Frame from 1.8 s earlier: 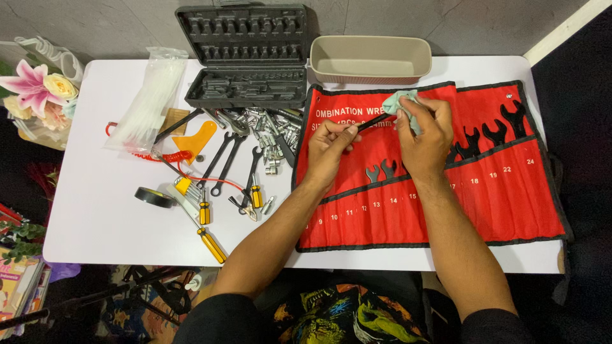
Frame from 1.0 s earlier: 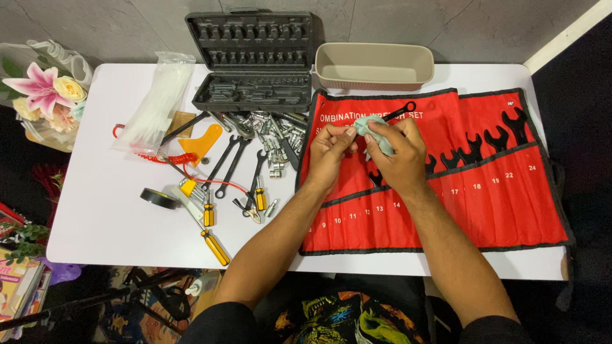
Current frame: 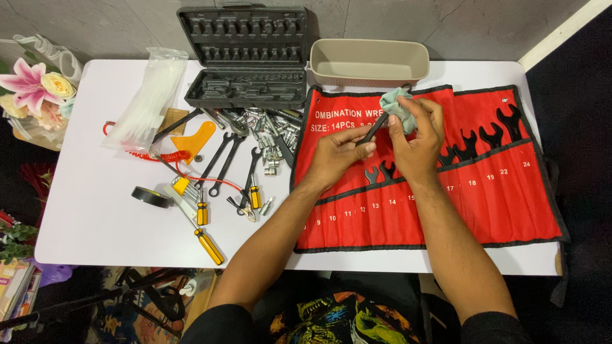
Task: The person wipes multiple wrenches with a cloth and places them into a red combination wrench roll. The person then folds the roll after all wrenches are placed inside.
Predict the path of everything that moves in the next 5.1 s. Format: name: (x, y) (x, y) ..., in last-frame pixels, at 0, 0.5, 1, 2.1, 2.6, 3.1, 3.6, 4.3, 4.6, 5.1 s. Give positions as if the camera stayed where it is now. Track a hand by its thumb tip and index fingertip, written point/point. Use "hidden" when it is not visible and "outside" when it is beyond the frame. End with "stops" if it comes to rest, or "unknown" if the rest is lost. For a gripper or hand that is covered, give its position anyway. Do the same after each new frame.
light green cloth: (398, 105) (386, 109) (379, 118) (375, 120) (365, 128) (391, 109) (405, 104) (380, 118) (382, 116) (367, 125)
left hand: (369, 147)/(372, 127) (353, 134)/(367, 130) (350, 132)/(366, 130) (348, 131)/(363, 136) (347, 127)/(358, 143) (351, 134)/(368, 132) (350, 133)/(367, 132) (347, 132)/(365, 132) (345, 132)/(361, 130) (346, 130)/(359, 138)
right hand: (393, 120)/(400, 102) (388, 124)/(390, 106) (377, 133)/(380, 115) (373, 133)/(379, 119) (363, 144)/(365, 126) (388, 122)/(393, 105) (401, 114)/(408, 95) (379, 131)/(380, 112) (380, 128)/(381, 110) (366, 140)/(364, 121)

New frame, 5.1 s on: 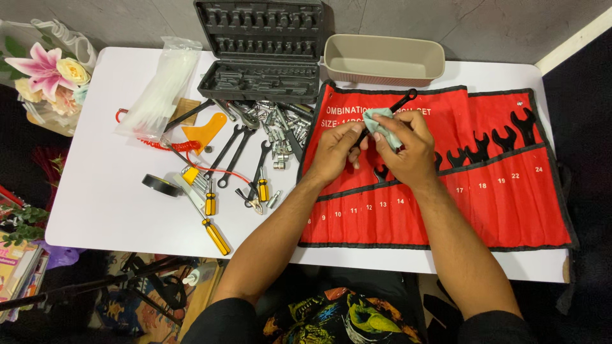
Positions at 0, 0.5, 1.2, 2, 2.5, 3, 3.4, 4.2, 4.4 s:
light green cloth: (379, 121) (381, 122) (386, 119) (404, 111) (402, 111) (394, 111) (379, 122) (393, 126) (411, 119)
black combination wrench: (382, 118) (384, 119) (376, 123) (376, 119) (375, 120) (376, 118) (368, 120) (369, 121) (359, 112)
left hand: (357, 126)/(369, 135) (358, 125)/(373, 130) (366, 136)/(372, 122) (356, 129)/(362, 124) (357, 131)/(363, 124) (355, 125)/(363, 119) (353, 131)/(363, 120) (352, 125)/(354, 119) (343, 108)/(342, 103)
right hand: (377, 136)/(376, 117) (379, 136)/(378, 117) (383, 133)/(384, 115) (399, 116)/(406, 98) (399, 116)/(404, 100) (389, 122)/(394, 106) (383, 126)/(384, 113) (404, 115)/(404, 106) (428, 103)/(427, 98)

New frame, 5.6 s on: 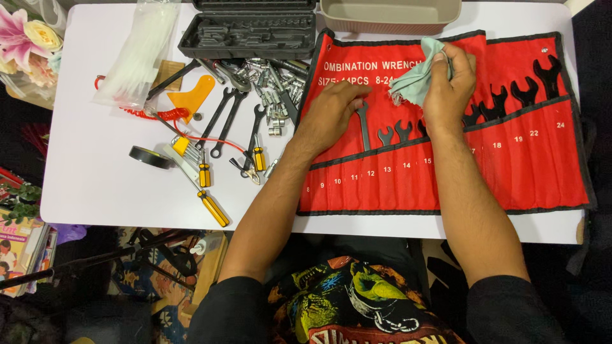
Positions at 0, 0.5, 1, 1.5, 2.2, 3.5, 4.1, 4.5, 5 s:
light green cloth: (419, 76) (417, 76) (410, 79) (400, 76) (406, 78) (389, 73) (403, 71) (425, 62) (417, 64)
black combination wrench: (253, 134) (253, 134) (253, 134) (253, 134) (250, 114) (388, 64) (394, 66) (390, 70) (385, 72)
left hand: (362, 103)/(367, 90) (370, 122)/(372, 106) (367, 117)/(372, 102) (327, 85)/(325, 71) (255, 113)/(245, 88) (356, 78)/(358, 76) (358, 78)/(360, 81) stops
right hand: (439, 57)/(435, 50) (439, 57)/(434, 50) (423, 63)/(424, 55) (398, 86)/(399, 67) (404, 85)/(406, 65) (385, 90)/(385, 65) (399, 76)/(403, 63) (426, 58)/(432, 44) (415, 64)/(420, 49)

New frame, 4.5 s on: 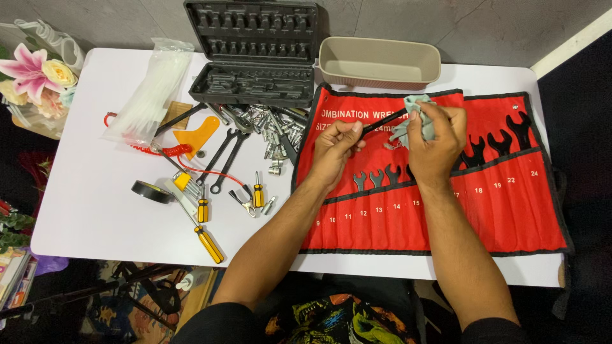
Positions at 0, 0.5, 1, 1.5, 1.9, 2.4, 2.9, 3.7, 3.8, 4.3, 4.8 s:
light green cloth: (413, 118) (406, 118) (395, 123) (383, 128) (408, 118) (410, 121) (397, 125) (413, 119) (401, 124) (416, 120) (411, 120)
left hand: (355, 127)/(358, 131) (353, 127)/(357, 128) (372, 140)/(371, 132) (364, 135)/(362, 119) (363, 136)/(359, 124) (363, 137)/(352, 126) (361, 135)/(352, 124) (364, 137)/(352, 127) (363, 137)/(352, 126) (365, 139)/(353, 129) (361, 135)/(351, 125)
right hand: (413, 113)/(418, 103) (404, 118)/(408, 107) (394, 122)/(399, 111) (381, 131)/(384, 119) (410, 114)/(414, 103) (412, 114)/(418, 103) (399, 121)/(403, 111) (416, 113)/(422, 101) (403, 120)/(408, 108) (419, 113)/(425, 102) (414, 114)/(420, 103)

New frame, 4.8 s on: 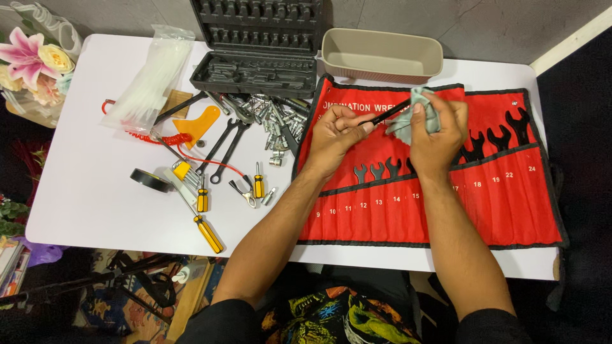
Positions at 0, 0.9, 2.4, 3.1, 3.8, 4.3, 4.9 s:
light green cloth: (414, 112) (411, 113) (393, 121) (399, 107) (404, 107) (398, 107) (383, 116)
black combination wrench: (389, 113) (391, 112) (374, 115) (373, 111) (375, 111) (374, 114) (382, 114)
left hand: (364, 127)/(354, 117) (366, 127)/(356, 118) (355, 114)/(361, 109) (345, 107)/(357, 113) (347, 109)/(356, 116) (351, 113)/(352, 105) (362, 122)/(357, 109)
right hand: (417, 107)/(424, 96) (411, 109)/(418, 97) (389, 117)/(396, 104) (400, 113)/(402, 96) (405, 111)/(407, 96) (400, 112)/(401, 98) (379, 126)/(383, 106)

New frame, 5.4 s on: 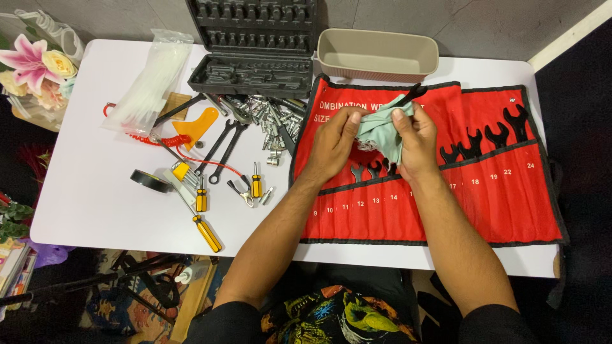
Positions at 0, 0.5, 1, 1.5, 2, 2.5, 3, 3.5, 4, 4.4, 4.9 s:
light green cloth: (382, 129) (440, 104) (380, 113) (377, 115) (384, 110) (399, 105) (405, 102) (409, 102) (393, 108) (378, 117) (381, 119)
black combination wrench: (389, 108) (385, 108) (380, 107) (379, 110) (380, 111) (379, 112) (379, 112) (381, 111) (375, 106) (371, 113) (372, 117)
left hand: (359, 116)/(366, 115) (358, 120)/(359, 122) (357, 122)/(362, 126) (358, 125)/(363, 128) (360, 126)/(364, 132) (360, 125)/(364, 131) (359, 126)/(362, 133) (359, 126)/(362, 133) (352, 120)/(355, 106) (354, 127)/(361, 114) (353, 127)/(365, 118)
right hand: (397, 110)/(393, 108) (463, 94)/(457, 90) (374, 123)/(373, 106) (375, 128)/(373, 110) (384, 123)/(382, 106) (396, 112)/(396, 95) (402, 107)/(405, 90) (407, 105)/(411, 87) (391, 114)/(392, 97) (376, 125)/(375, 108) (381, 125)/(377, 112)

